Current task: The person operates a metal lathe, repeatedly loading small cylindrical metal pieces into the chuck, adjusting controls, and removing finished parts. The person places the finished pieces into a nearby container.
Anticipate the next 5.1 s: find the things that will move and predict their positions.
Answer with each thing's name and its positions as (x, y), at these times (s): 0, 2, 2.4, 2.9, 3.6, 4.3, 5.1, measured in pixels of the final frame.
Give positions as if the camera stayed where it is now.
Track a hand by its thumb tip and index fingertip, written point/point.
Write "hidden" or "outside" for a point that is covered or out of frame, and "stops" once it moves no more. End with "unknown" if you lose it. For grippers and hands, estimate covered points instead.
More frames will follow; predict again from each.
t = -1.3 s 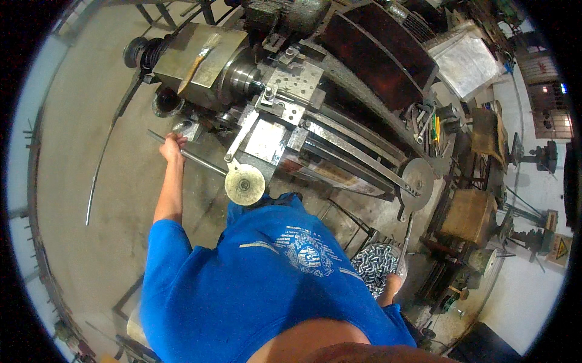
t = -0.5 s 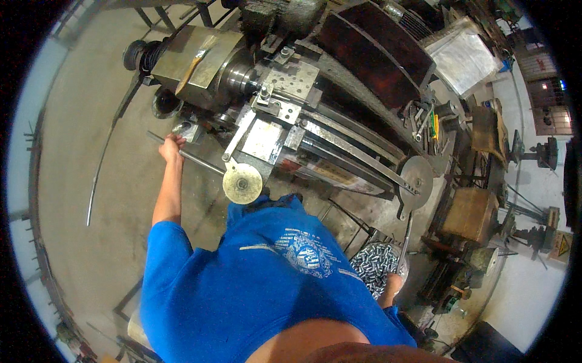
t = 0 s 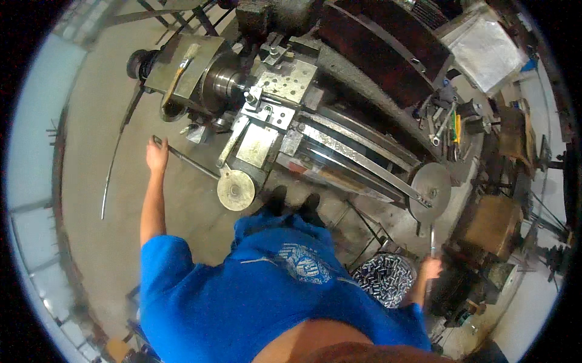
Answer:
steel feed lever with brass-colored disc: (189, 162) (187, 226) (188, 223) (188, 221) (195, 221) (197, 198) (198, 193)
steel feed lever with large gray disc: (433, 247) (444, 247) (438, 253) (432, 252) (463, 213) (473, 208) (473, 208)
perforated steel tool carriage: (282, 89) (243, 125) (244, 122) (250, 119) (258, 121) (274, 108) (281, 106)
left hand: (165, 140)/(154, 139) (169, 227)/(171, 233) (170, 225)/(173, 232) (171, 223)/(172, 230) (174, 221)/(177, 227) (171, 188)/(173, 195) (197, 131)/(192, 137)
right hand: (428, 255)/(435, 258) (445, 265)/(446, 273) (437, 272)/(439, 278) (426, 273)/(431, 278) (476, 223)/(481, 221) (414, 249)/(423, 248) (349, 271)/(348, 272)

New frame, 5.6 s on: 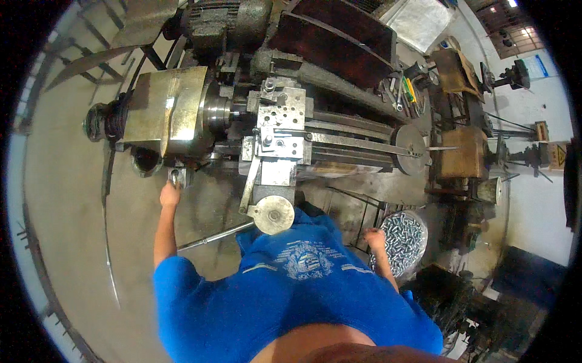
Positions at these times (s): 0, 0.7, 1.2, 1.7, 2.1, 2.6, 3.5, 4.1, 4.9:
long steel chuck lever: (106, 231) (106, 231) (106, 231) (106, 231) (106, 231) (106, 231) (106, 231) (126, 214) (136, 234)
small metal cylinder: (236, 113) (236, 113) (236, 113) (236, 113) (236, 113) (236, 113) (240, 113) (227, 113) (368, 45)
left hand: (175, 185)/(168, 185) (268, 73)/(247, 71) (267, 75)/(253, 66) (265, 74)/(253, 73) (265, 72)/(253, 74) (204, 182)/(206, 171) (116, 220)/(108, 214) (134, 264)/(141, 268) (147, 190)/(127, 184)
right hand: (363, 232)/(362, 233) (354, 211)/(353, 210) (352, 225)/(351, 224) (349, 225)/(348, 224) (354, 220)/(353, 218) (358, 142)/(352, 127) (249, 125)/(242, 121) (236, 124)/(235, 115) (371, 43)/(373, 39)

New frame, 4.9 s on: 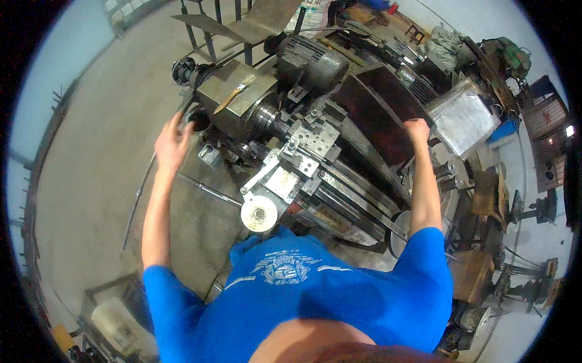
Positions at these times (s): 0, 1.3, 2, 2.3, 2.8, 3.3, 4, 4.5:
wooden-handled brush: (234, 94) (274, 145) (265, 134) hidden hidden hidden (232, 96) (232, 96)
small metal cylinder: hidden hidden hidden hidden (364, 320) (352, 292) (318, 213) (281, 178)
left hand: (191, 126)/(182, 113) (262, 146)/(267, 148) (255, 136)/(256, 135) (244, 125)/(248, 124) (221, 94)/(222, 83) (195, 101)/(192, 90) (316, 204)/(318, 211) (275, 177)/(270, 183)
right hand: (408, 123)/(412, 122) (370, 225)/(373, 215) (356, 259)/(361, 249) (355, 283)/(364, 275) (368, 320)/(368, 323) (378, 304)/(382, 304) (331, 235)/(330, 218) (279, 198)/(275, 183)

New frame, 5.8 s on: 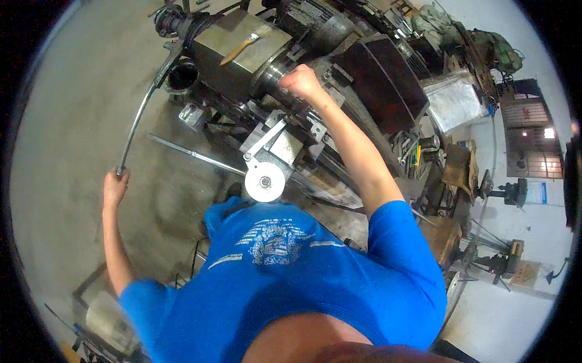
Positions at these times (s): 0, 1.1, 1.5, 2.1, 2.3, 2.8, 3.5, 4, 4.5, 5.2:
long steel chuck lever: (135, 127) (118, 118) (107, 112) (109, 106) (109, 106) (109, 106) (109, 106) (109, 106) (109, 106) (135, 131)
left hand: (124, 174)/(118, 175) (100, 152)/(99, 144) (84, 136)/(83, 130) (170, 110)/(164, 108) (188, 123)/(182, 120) (177, 116)/(177, 110) (184, 116)/(176, 112) (188, 118)/(185, 115) (114, 93)/(114, 91) (111, 177)/(117, 189)
right hand: (283, 85)/(287, 83) (294, 75)/(293, 79) (304, 81)/(300, 82) (318, 97)/(317, 92) (349, 162)/(351, 158) (358, 229)/(356, 230) (362, 229)/(362, 228) (356, 184)/(358, 182) (289, 101)/(288, 94) (282, 94)/(284, 91)

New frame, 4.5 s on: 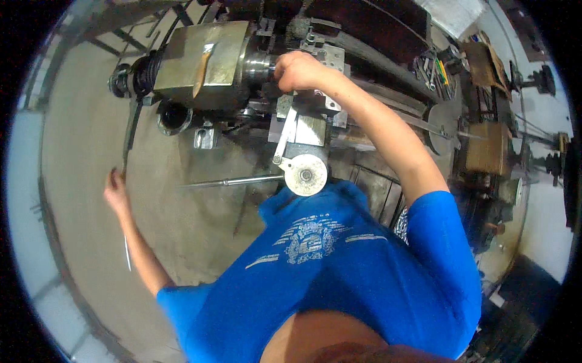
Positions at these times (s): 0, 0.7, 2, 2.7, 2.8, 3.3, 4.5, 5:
steel feed lever with brass-colored disc: (229, 182) (229, 182) (229, 182) (229, 182) (229, 182) (229, 182) (232, 174) (230, 167)
steel feed lever with large gray disc: (471, 136) (471, 136) (471, 136) (471, 136) (471, 136) (471, 136) (462, 145) (456, 162)
long steel chuck lever: (125, 177) (160, 192) (124, 188) (123, 197) stops
perforated steel tool carriage: (320, 77) (320, 77) (320, 77) (320, 77) (320, 77) (320, 77) (299, 79) (305, 74)
small metal cylinder: (276, 69) (263, 72) (277, 69) stops
left hand: (120, 173)/(120, 171) (163, 241)/(174, 245) (121, 216)/(117, 211) (200, 146)/(195, 148) (201, 146)/(198, 142) (192, 143)/(190, 138) (188, 157)/(189, 156) (191, 151)/(191, 150)
right hand: (287, 84)/(282, 77) (275, 79)/(277, 75) (278, 69)/(287, 70) (383, 140)/(381, 127) (396, 176)/(396, 165) (399, 190)/(399, 181) (466, 150)/(469, 143) (455, 172)/(458, 168)

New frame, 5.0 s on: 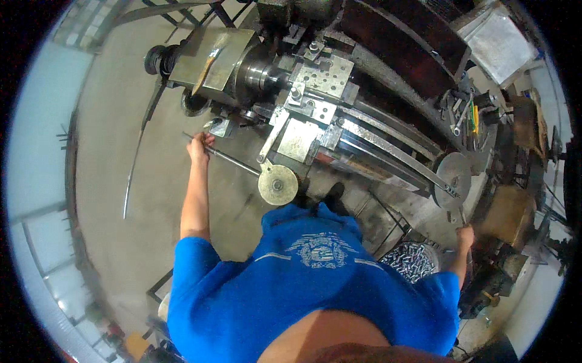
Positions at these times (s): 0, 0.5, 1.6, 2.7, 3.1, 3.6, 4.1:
steel feed lever with large gray disc: (464, 221) (453, 228) (445, 240) stops
right hand: (460, 231)/(465, 228) (444, 237)/(449, 237) (429, 274)/(431, 276) (424, 276)/(427, 276) (425, 275)/(428, 276) (429, 268)/(433, 266) (424, 275)/(425, 274)

